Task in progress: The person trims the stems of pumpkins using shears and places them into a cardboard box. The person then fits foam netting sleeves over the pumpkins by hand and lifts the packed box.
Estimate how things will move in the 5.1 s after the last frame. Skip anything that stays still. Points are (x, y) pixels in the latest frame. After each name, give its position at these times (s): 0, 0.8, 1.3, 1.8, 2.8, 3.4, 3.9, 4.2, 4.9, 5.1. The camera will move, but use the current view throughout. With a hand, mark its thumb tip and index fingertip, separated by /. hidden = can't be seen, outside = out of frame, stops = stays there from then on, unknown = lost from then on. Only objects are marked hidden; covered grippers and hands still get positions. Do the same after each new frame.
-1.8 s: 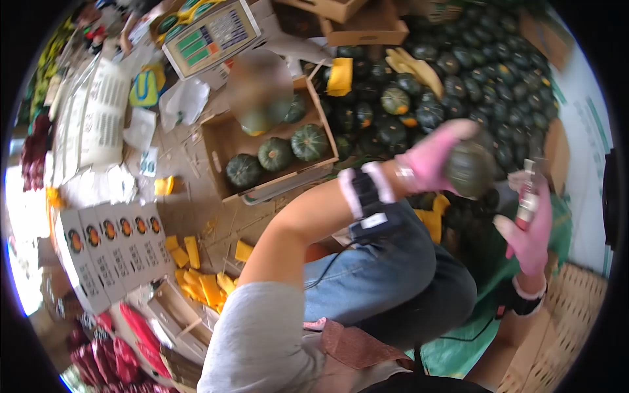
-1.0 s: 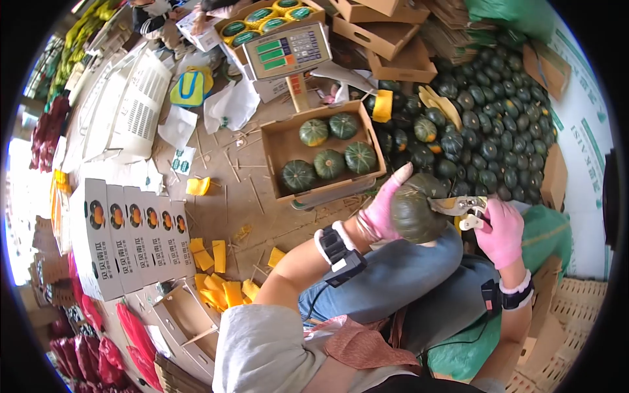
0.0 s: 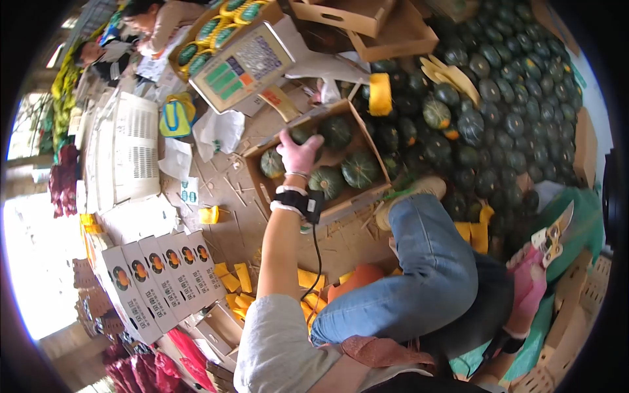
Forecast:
red-handled pruning shears: (544, 243) (540, 249) (537, 255) (538, 253) (536, 258) (537, 260) (537, 261) (536, 260) (539, 259) (537, 253)
left hand: (319, 140)/(289, 127) (397, 270)/(397, 238) (412, 271)/(425, 252) unknown
right hand: (533, 264)/(527, 245) (528, 268)/(522, 248) (530, 273)/(520, 254) (532, 270)/(518, 253) (533, 276)/(519, 256) (533, 278)/(518, 257) (532, 281)/(520, 258) (533, 282)/(520, 255) (530, 280)/(520, 260) (528, 274)/(520, 256)

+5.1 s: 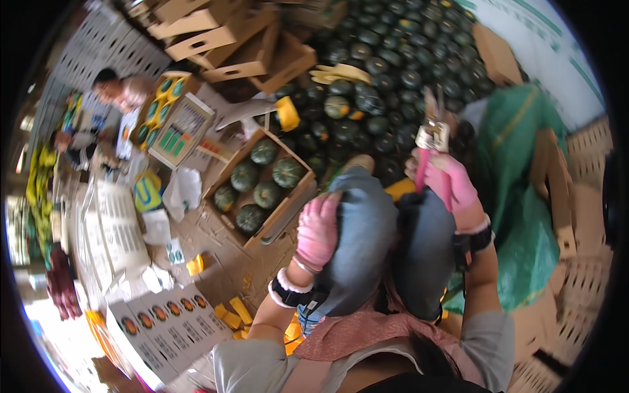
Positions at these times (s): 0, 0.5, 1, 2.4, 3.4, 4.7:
red-handled pruning shears: (432, 138) (474, 155) (449, 185) (445, 191) stops
yellow foam net sleeve: (287, 113) (287, 113) (287, 113) (305, 119) (371, 244) (310, 269)
small bunch of yellow foam sleeves: (400, 189) (400, 189) (400, 189) (412, 184) (434, 295) (319, 268)
left hand: (332, 210)/(337, 192) (326, 214)/(334, 192) (322, 186)/(320, 173) (298, 122)/(295, 112) (369, 266)/(345, 229) (309, 273)/(308, 244)
right hand: (434, 157)/(419, 151) (476, 150)/(460, 153) (442, 185)/(461, 186) (407, 198)/(400, 187) (409, 296)/(420, 257) (458, 249)/(465, 242)

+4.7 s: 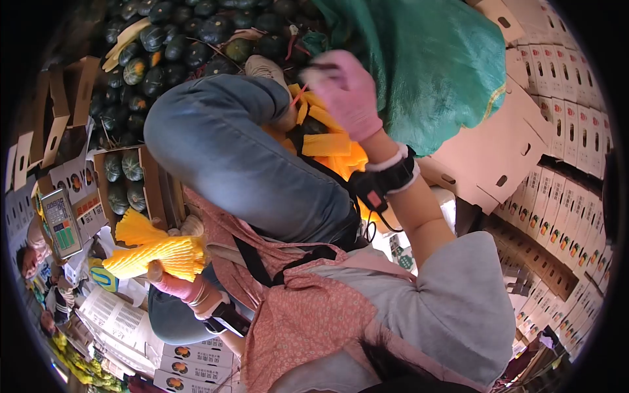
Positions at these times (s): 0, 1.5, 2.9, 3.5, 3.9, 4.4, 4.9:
open cardboard box of pumpkins: (130, 187) (130, 187) (127, 206) stops
yellow foam net sleeve: (157, 255) (148, 206) hidden hidden hidden hidden hidden
small bunch of yellow foam sleeves: (162, 248) (167, 194) hidden hidden hidden hidden hidden
large bunch of yellow foam sleeves: (329, 142) (302, 73) (146, 152) stops
yellow foam net sleeve: hidden hidden (149, 119) (131, 172) (149, 240) (152, 208) (157, 202)
left hand: (151, 265)/(148, 230) (164, 194)/(139, 201) (156, 188)/(144, 187) (116, 217)/(128, 210) (154, 243)/(159, 236) (160, 218)/(152, 218) (168, 215)/(159, 210)
right hand: (305, 93)/(310, 76) (336, 89)/(323, 48) (145, 127)/(147, 107) (142, 177)/(130, 173) (152, 250)/(156, 233) (160, 203)/(143, 199) (163, 198)/(152, 195)

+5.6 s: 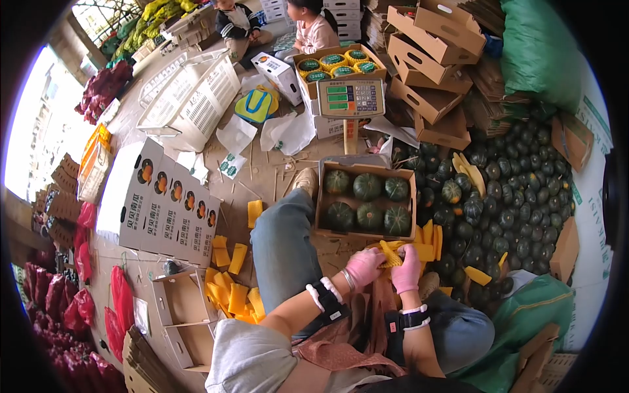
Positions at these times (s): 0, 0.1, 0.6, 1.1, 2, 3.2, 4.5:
left hand: (381, 269)/(383, 260) (381, 269)/(383, 259) (377, 268)/(381, 258) (378, 266)/(382, 256) (377, 265)/(381, 256) (378, 265)/(381, 256) (237, 41)/(220, 26)

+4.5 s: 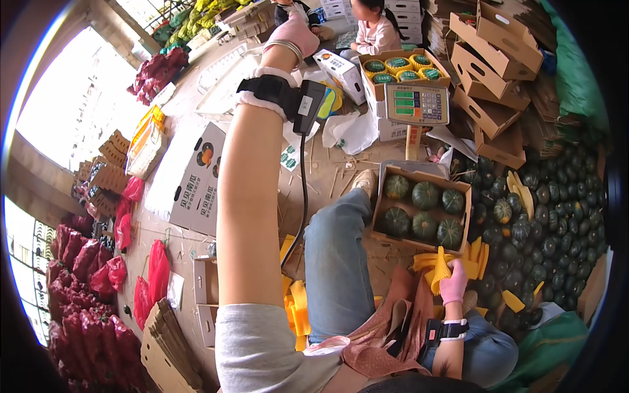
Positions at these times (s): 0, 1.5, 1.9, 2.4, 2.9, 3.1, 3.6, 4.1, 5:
yellow foam net sleeve: (440, 270) (430, 264) (437, 273) (439, 268) (432, 281) (428, 290) (416, 294) (425, 247) (429, 224)
left hand: (312, 36)/(292, 20) (425, 255)/(432, 257) (429, 264)/(436, 264) (439, 262)/(434, 256) (426, 276)/(429, 276) (422, 288)/(432, 289) (416, 259)/(427, 262) (424, 237)/(422, 241) (426, 209)/(423, 212)
right hand: (446, 272)/(449, 265) (435, 272)/(436, 262) (447, 282)/(443, 267) (444, 268)/(440, 255) (439, 275)/(436, 263) (436, 280)/(437, 277) (439, 297)/(420, 285) (445, 238)/(440, 240) (444, 215)/(442, 216)

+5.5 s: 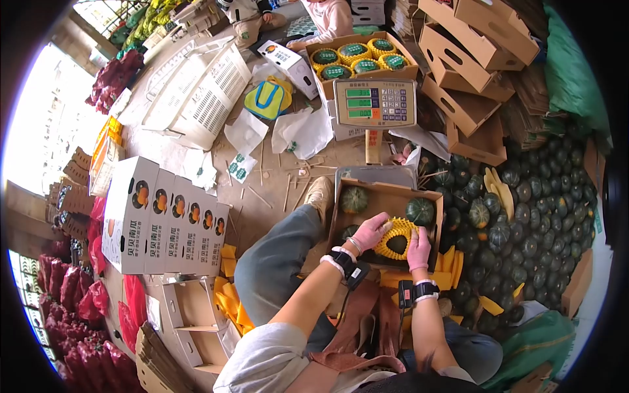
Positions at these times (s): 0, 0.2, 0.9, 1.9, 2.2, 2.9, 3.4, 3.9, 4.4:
dark green pumpkin: (396, 243) (395, 240) (395, 244) (396, 243) (396, 242) (391, 212) stops
dark green pumpkin: (387, 246) (387, 246) (387, 246) (387, 246) (387, 246) (387, 246) (387, 246) (391, 251) (414, 285)
yellow foam net sleeve: (395, 239) (394, 238) (393, 243) (393, 244) (392, 244) (388, 217) (391, 210) stops
left hand: (390, 224)/(388, 223) (387, 219)/(384, 220) (382, 219)/(374, 213) (383, 243)/(387, 221) (382, 246)/(386, 221) (367, 224)/(398, 190) (385, 234)/(392, 213) (412, 267)/(413, 233) (425, 290)/(429, 279)
right hand: (413, 230)/(416, 226) (414, 227)/(416, 226) (414, 226)/(423, 229) (409, 250)/(405, 228) (407, 251)/(405, 230) (388, 237)/(397, 235) (440, 239)/(444, 229) (445, 284)/(461, 279) (454, 268)/(464, 260)

